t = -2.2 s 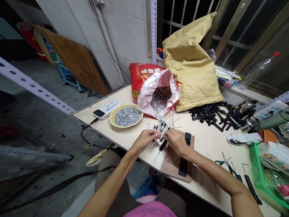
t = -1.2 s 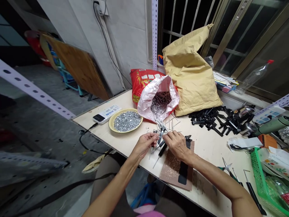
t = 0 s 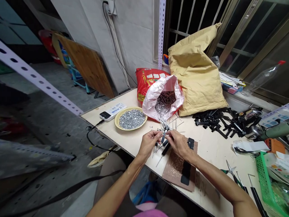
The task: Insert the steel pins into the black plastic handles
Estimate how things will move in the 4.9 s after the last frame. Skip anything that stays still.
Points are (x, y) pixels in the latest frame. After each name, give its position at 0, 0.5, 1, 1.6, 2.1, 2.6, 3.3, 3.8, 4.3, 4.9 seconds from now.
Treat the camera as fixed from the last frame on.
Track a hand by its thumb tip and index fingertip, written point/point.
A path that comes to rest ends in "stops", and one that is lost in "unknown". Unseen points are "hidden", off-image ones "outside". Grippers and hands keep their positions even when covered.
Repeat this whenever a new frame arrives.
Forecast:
thin steel pin: (164, 134) (164, 134) (164, 135) (164, 136) (164, 136) (171, 135) (167, 140) (160, 137) (161, 138) (163, 140)
left hand: (164, 133)/(162, 135) (164, 133)/(162, 135) (164, 134)/(161, 135) (163, 135)/(161, 136) (164, 135)/(162, 136) (152, 140)/(153, 141) (153, 137)/(155, 139) (158, 136)/(156, 137) (160, 137)/(158, 139) (162, 140)/(161, 138)
right hand: (166, 136)/(165, 137) (165, 138)/(163, 138) (166, 138)/(164, 138) (166, 138)/(164, 141) (167, 139)/(163, 139) (173, 136)/(170, 136) (170, 140)/(167, 140) (164, 140)/(158, 139) (164, 141)/(159, 140) (166, 141)/(164, 144)

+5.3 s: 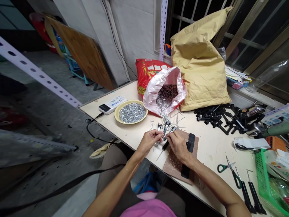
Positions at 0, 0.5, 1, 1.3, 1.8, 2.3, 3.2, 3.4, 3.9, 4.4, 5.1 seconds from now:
left hand: (164, 135)/(163, 134) (164, 136)/(163, 136) (164, 135)/(164, 136) (164, 134)/(163, 138) (164, 133)/(161, 139) (161, 130)/(160, 138) (160, 132)/(158, 139) (160, 132)/(158, 139) (162, 132)/(159, 140) (159, 129)/(157, 136) (165, 137)/(164, 135)

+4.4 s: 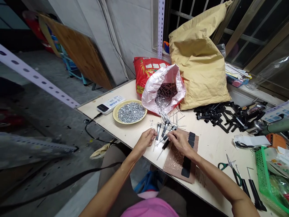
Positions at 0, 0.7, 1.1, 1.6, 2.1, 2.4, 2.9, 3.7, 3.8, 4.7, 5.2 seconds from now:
thin steel pin: (166, 134) (166, 136) (166, 137) (161, 139) (167, 132) (168, 132) (164, 126) (164, 131) (164, 131) (165, 134) (165, 133)
left hand: (159, 129)/(157, 135) (165, 136)/(164, 134) (166, 136)/(164, 135) (159, 136)/(158, 136) (147, 132)/(148, 136) (152, 125)/(156, 127) (160, 123)/(159, 126) (163, 128)/(160, 129) (164, 129)/(161, 129) (164, 132)/(163, 133) (164, 130)/(163, 133)
right hand: (168, 134)/(168, 140) (168, 135)/(168, 140) (166, 139)/(166, 139) (163, 142)/(161, 142) (168, 133)/(166, 135) (170, 133)/(168, 135) (168, 129)/(165, 129) (168, 131)/(165, 132) (168, 131)/(165, 132) (167, 133)/(168, 141) (167, 134)/(167, 135)

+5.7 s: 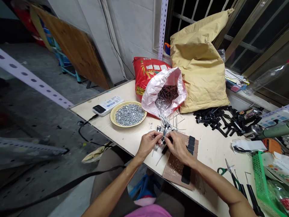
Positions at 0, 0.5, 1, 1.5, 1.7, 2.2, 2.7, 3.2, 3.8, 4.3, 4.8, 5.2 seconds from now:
thin steel pin: (164, 136) (163, 136) (161, 135) (163, 133) (163, 133) (163, 136) (195, 142) (223, 147) (216, 158) (214, 155) hidden hidden
left hand: (163, 134)/(162, 136) (163, 135)/(162, 137) (160, 131)/(157, 132) (160, 131)/(159, 133) (161, 131)/(159, 132) (163, 132)/(160, 135) (163, 139)/(159, 136) (182, 155)/(177, 150) (189, 163)/(182, 157) (192, 170)/(185, 165) unknown
right hand: (166, 137)/(165, 140) (165, 137)/(164, 140) (162, 141)/(163, 134) (170, 134)/(167, 135) (168, 134)/(167, 137) (165, 137)/(168, 142) (195, 146)/(194, 148) (219, 150)/(225, 146) (229, 156)/(224, 154) (218, 166)/(214, 160) outside (230, 143)/(225, 142)

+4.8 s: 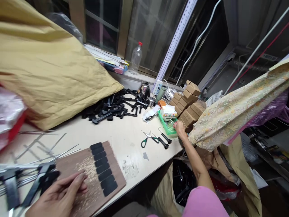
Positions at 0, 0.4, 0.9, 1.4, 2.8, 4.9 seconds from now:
thin steel pin: hidden hidden (43, 139) (39, 149) (65, 192) (76, 169)
black plastic handle: hidden hidden hidden hidden (77, 157) (78, 164)
right hand: (177, 123)/(175, 123) (128, 115)/(127, 117) (53, 142)/(57, 144) (55, 143)/(55, 146) (61, 135)/(68, 137) (53, 161)/(59, 165)

